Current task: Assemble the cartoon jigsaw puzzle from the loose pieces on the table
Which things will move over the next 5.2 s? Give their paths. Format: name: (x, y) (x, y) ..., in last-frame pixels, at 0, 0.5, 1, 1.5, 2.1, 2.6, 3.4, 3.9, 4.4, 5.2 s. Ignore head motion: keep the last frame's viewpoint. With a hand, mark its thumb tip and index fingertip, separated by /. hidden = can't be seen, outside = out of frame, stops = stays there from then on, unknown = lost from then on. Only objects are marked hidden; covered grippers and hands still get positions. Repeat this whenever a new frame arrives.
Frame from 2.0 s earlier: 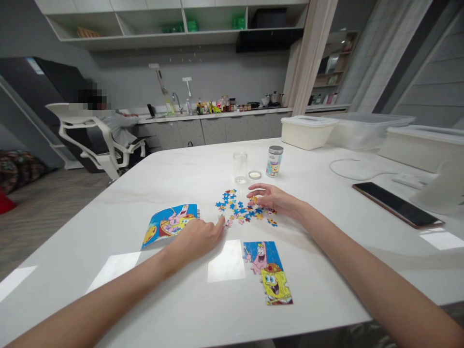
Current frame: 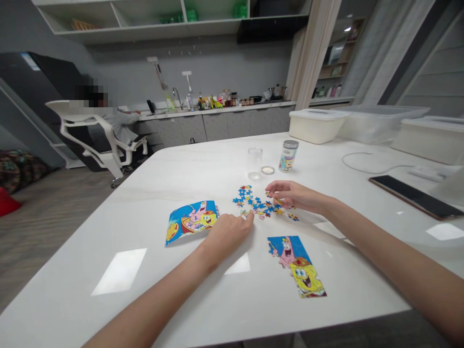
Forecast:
yellow puzzle piece: hidden (262, 203) (255, 215) (254, 215) (253, 212) (253, 212) (253, 217) (253, 213) (255, 216) (258, 220)
left hand: (242, 224)/(248, 220) (249, 222)/(251, 203) (256, 220)/(250, 212) (249, 220)/(249, 201) (246, 218)/(250, 202) (249, 218)/(248, 215) (249, 217)/(247, 213) (250, 218)/(249, 208) (248, 220)/(244, 223) (250, 222)/(242, 221)
right hand: (272, 197)/(268, 192) (265, 211)/(261, 200) (255, 218)/(253, 207) (254, 214)/(252, 205) (253, 214)/(253, 205) (252, 215)/(252, 210) (255, 218)/(255, 215) (254, 215)/(255, 209) (262, 207)/(262, 206) (263, 225)/(257, 223)

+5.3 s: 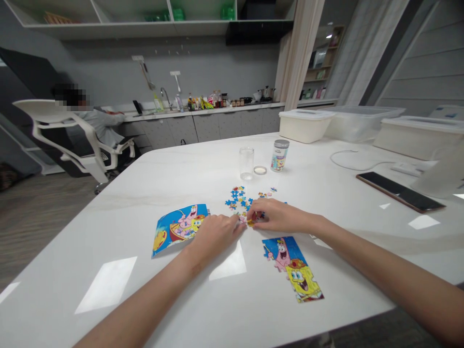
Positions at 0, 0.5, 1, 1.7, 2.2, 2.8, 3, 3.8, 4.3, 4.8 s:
yellow puzzle piece: (250, 222) (248, 221) (249, 228) (247, 227) (245, 227) (244, 224) (245, 227) (253, 202) stops
right hand: (255, 224)/(249, 223) (253, 224)/(248, 224) (254, 228)/(246, 225) (251, 228)/(247, 230) (250, 228)/(246, 228) (248, 225)/(247, 223) (252, 225)/(250, 225) (251, 200)/(247, 199) (252, 200)/(250, 197) (253, 205)/(250, 199)

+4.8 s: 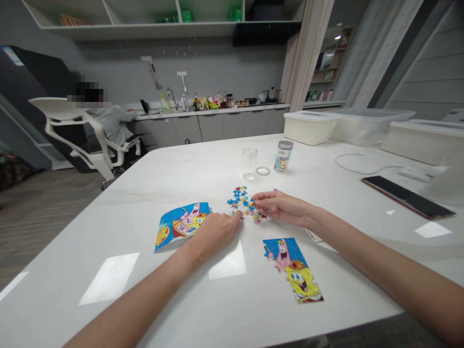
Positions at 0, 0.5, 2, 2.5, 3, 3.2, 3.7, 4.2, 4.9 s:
yellow puzzle piece: (253, 203) hidden hidden (274, 212) stops
left hand: (236, 220)/(236, 219) (235, 220)/(235, 221) (238, 222)/(239, 217) (240, 228)/(243, 224) (241, 228)/(244, 227) (241, 229)/(245, 226) (241, 229)/(243, 226) stops
right hand: (256, 205)/(253, 199) (259, 205)/(256, 194) (264, 204)/(257, 210) (287, 193)/(286, 194) (278, 192)/(273, 189) (279, 192)/(276, 192) (278, 199)/(272, 196) (274, 195)/(271, 197) (279, 189)/(275, 190)

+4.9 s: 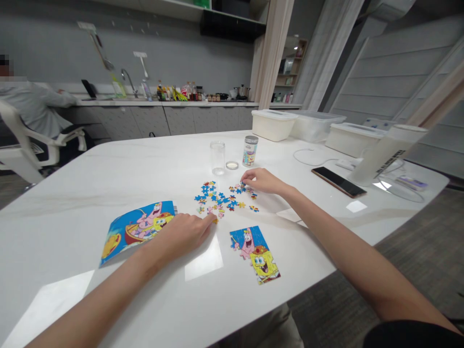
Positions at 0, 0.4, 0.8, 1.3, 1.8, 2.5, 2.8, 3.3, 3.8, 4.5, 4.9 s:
blue and white puzzle piece: (243, 183) (242, 186) (239, 193) (234, 205) (228, 221) (228, 223) (229, 226) (229, 233) (228, 225) (250, 186) hidden
left hand: (207, 224)/(210, 221) (207, 224)/(210, 220) (208, 224)/(210, 221) (208, 224)/(212, 214) (224, 220)/(223, 231) (223, 220)/(225, 232) (225, 221)/(225, 232) (230, 235)/(226, 241) (230, 232)/(222, 237) (215, 214)/(207, 222) (225, 238)/(218, 246)
right hand: (246, 182)/(242, 184) (244, 185)/(241, 187) (237, 190)/(236, 189) (235, 195)/(231, 194) (226, 220)/(220, 216) (229, 220)/(227, 218) (229, 223)/(226, 222) (228, 227)/(221, 225) (229, 224)/(223, 222) (255, 183)/(245, 187) (256, 188)/(246, 190)

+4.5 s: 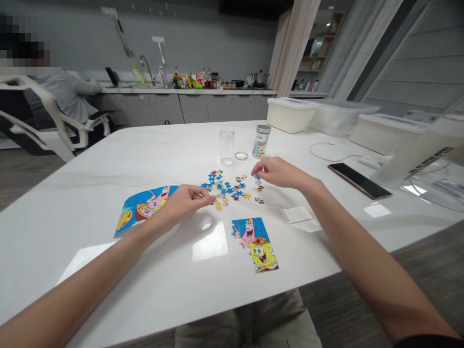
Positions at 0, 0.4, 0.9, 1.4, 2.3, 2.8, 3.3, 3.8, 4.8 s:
blue and purple puzzle piece: hidden hidden (249, 183) (245, 193) (234, 212) (233, 227) (247, 268) (250, 269) (253, 265)
left hand: (218, 202)/(209, 208) (226, 226)/(219, 232) (223, 246)/(218, 246) (223, 243)/(215, 249) (233, 214)/(231, 221) (230, 229)/(228, 233) (239, 270)/(240, 276) (246, 277)/(244, 259) (241, 277)/(253, 268)
right hand: (262, 174)/(251, 178) (262, 179)/(253, 181) (254, 190)/(247, 189) (248, 198)/(244, 192) (238, 211)/(239, 210) (233, 199)/(239, 209) (237, 207)/(238, 215) (238, 212)/(235, 219) (287, 271)/(267, 263)

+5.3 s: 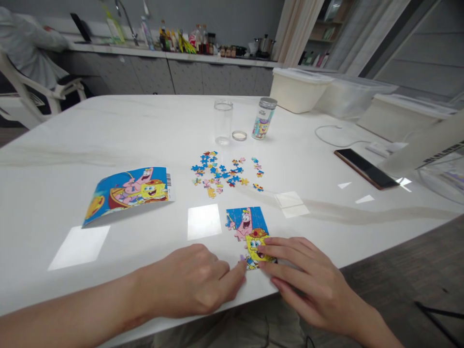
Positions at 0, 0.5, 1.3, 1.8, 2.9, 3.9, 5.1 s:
left hand: (234, 278)/(248, 263) (235, 277)/(246, 264) (231, 276)/(237, 266) (225, 269)/(234, 267) (229, 261)/(244, 250) (225, 235)/(224, 213) (224, 237)/(220, 219)
right hand: (279, 276)/(260, 271) (282, 273)/(261, 268) (283, 264)/(268, 262) (284, 265)/(269, 265) (287, 266)/(270, 268) (277, 265)/(264, 252) (239, 186)/(227, 181)

